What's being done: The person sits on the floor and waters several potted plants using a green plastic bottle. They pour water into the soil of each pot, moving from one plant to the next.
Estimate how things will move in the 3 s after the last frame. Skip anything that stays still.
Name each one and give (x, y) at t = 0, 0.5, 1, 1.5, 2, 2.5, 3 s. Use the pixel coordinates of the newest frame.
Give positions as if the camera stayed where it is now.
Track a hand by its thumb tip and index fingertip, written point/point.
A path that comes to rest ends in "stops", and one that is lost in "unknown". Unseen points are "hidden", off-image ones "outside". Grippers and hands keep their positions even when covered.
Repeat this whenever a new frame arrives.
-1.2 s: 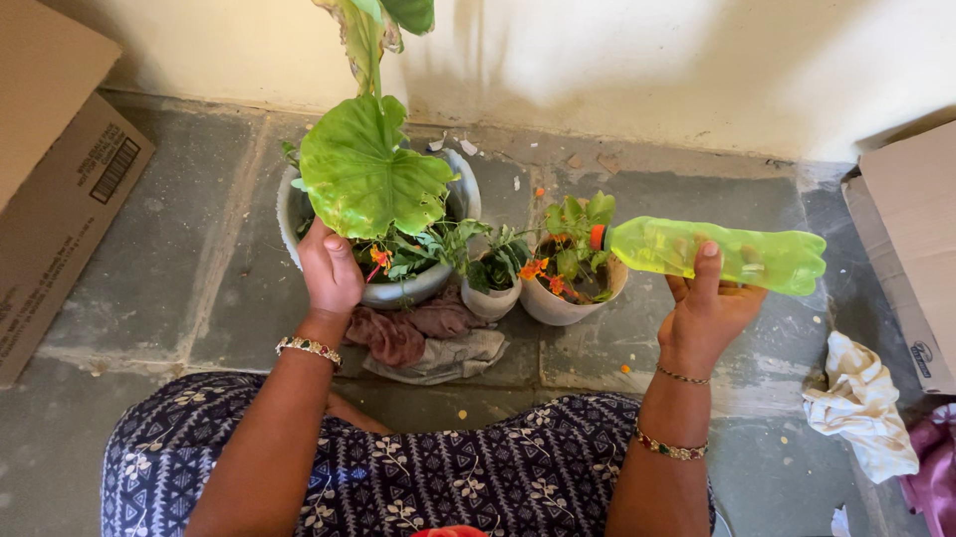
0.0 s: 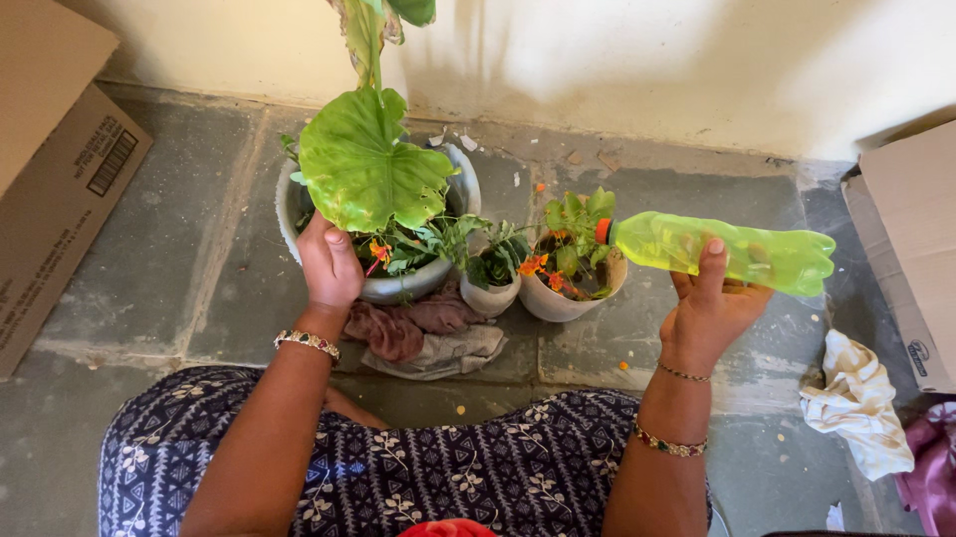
left hand: (334, 228)/(349, 192) (332, 229)/(347, 192) (332, 229)/(348, 192) (335, 229)/(352, 197) (336, 226)/(352, 199) (334, 227)/(351, 198) (349, 232)/(361, 209)
right hand: (716, 244)/(755, 241) (720, 245)/(758, 242) (715, 244)/(752, 241) (717, 247)/(759, 245) (715, 244)/(764, 243) (712, 246)/(756, 242) (735, 247)/(747, 243)

